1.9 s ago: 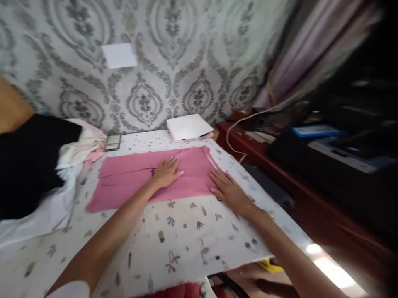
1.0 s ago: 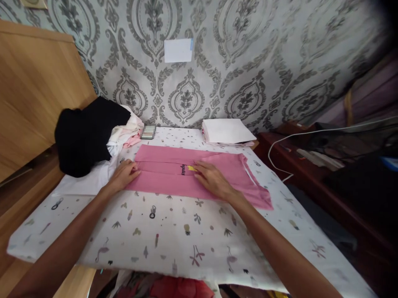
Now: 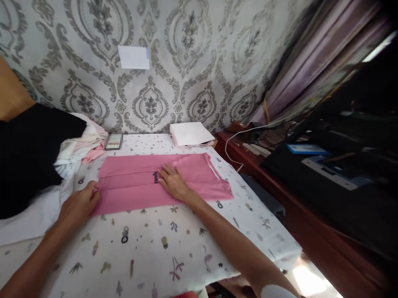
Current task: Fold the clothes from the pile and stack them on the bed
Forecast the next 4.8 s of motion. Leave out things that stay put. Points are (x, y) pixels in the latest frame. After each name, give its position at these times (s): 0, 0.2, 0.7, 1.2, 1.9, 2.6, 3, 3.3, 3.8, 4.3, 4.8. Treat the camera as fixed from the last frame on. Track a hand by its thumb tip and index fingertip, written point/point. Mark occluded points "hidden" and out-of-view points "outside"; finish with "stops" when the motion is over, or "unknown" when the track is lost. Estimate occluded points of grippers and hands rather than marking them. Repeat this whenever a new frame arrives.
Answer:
pink T-shirt: (159, 180) (162, 180) (163, 181) (165, 179) (175, 177) (183, 178) stops
left hand: (99, 191)/(98, 191) (96, 194)/(98, 190) (93, 180)/(95, 177) unknown
right hand: (157, 179)/(156, 172) (129, 200)/(129, 187) (89, 220)/(86, 217) (86, 211)/(85, 209) (128, 193)/(124, 177) (161, 196)/(160, 188) (164, 199)/(160, 187) (165, 199)/(159, 187) (165, 199)/(161, 188) (171, 196)/(166, 184) (147, 214)/(149, 192)

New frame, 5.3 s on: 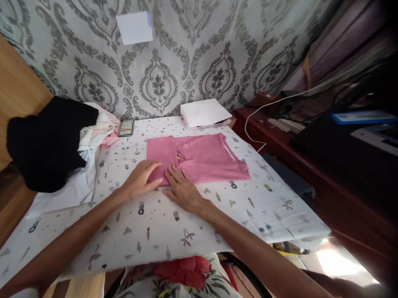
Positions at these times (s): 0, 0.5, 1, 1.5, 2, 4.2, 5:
pink T-shirt: (193, 159) (193, 159) (196, 157) (196, 159) (195, 158) (209, 161) (213, 157)
left hand: (161, 175)/(165, 165) (148, 185)/(156, 173) (150, 143)/(155, 142) (155, 140)/(156, 140) (155, 139)/(155, 139) (218, 138)/(210, 136) (213, 124)/(207, 122)
right hand: (163, 190)/(162, 173) (164, 190)/(165, 172) (162, 152)/(160, 151) (163, 144)/(166, 137) (162, 144)/(165, 137) (233, 134)/(205, 136) (222, 162)/(224, 163)

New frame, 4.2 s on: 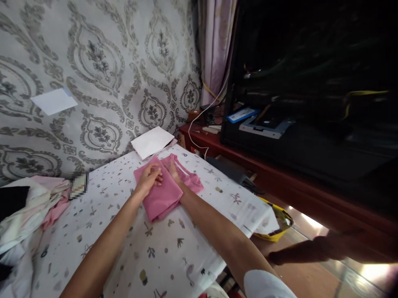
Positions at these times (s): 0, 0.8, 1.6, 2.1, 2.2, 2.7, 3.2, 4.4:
pink T-shirt: (164, 189) (164, 184) (172, 182) (170, 175) stops
left hand: (161, 166)/(157, 164) (154, 154)/(151, 153) (169, 154)/(170, 151) (187, 201)/(185, 198) (183, 199)/(185, 198) (179, 201)/(184, 200) stops
right hand: (172, 157)/(155, 165) (170, 187)/(172, 187) (192, 176)/(190, 174) (193, 178)/(189, 178) (193, 178)/(190, 178) (194, 188)/(190, 178) (202, 185)/(191, 182) (206, 187)/(200, 187)

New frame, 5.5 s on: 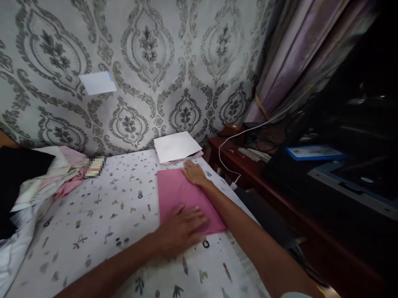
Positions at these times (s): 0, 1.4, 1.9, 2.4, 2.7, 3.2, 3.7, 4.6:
pink T-shirt: (185, 199) (188, 204) (179, 201) (164, 207) (173, 140) (178, 143) (176, 145) (178, 143)
left hand: (201, 230)/(206, 213) (159, 189)/(154, 188) (155, 208)/(152, 208) (146, 215)/(146, 204) (151, 143)/(148, 131) (162, 149)/(156, 143) (162, 146)/(158, 139) (138, 175)/(143, 164)
right hand: (182, 168)/(183, 162) (183, 169)/(185, 168) (187, 173)/(192, 173) (186, 187)/(188, 187) (196, 135)/(194, 132) (196, 142)/(196, 141) (190, 138)/(190, 134) (171, 146)/(171, 143)

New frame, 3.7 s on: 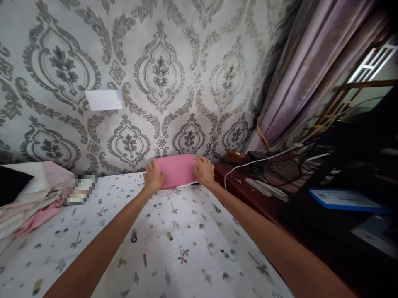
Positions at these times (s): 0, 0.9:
left hand: (163, 171)/(159, 162) (132, 206)/(139, 192)
right hand: (194, 164)/(194, 159) (172, 170)/(172, 167)

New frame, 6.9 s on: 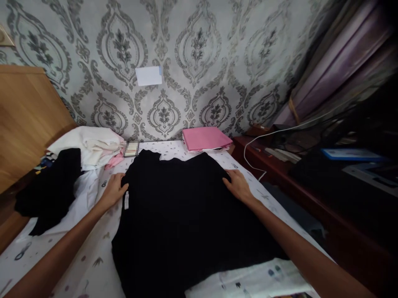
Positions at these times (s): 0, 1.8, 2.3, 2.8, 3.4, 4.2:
black T-shirt: (183, 214) (177, 196) (174, 198) (177, 199) (179, 200) (182, 202)
left hand: (128, 182)/(125, 176) (113, 232)/(112, 226) unknown
right hand: (223, 177)/(223, 170) (239, 209)/(237, 210) (243, 232)/(247, 226) (250, 232)/(251, 221) (196, 240)/(189, 231) (128, 253)/(125, 252)

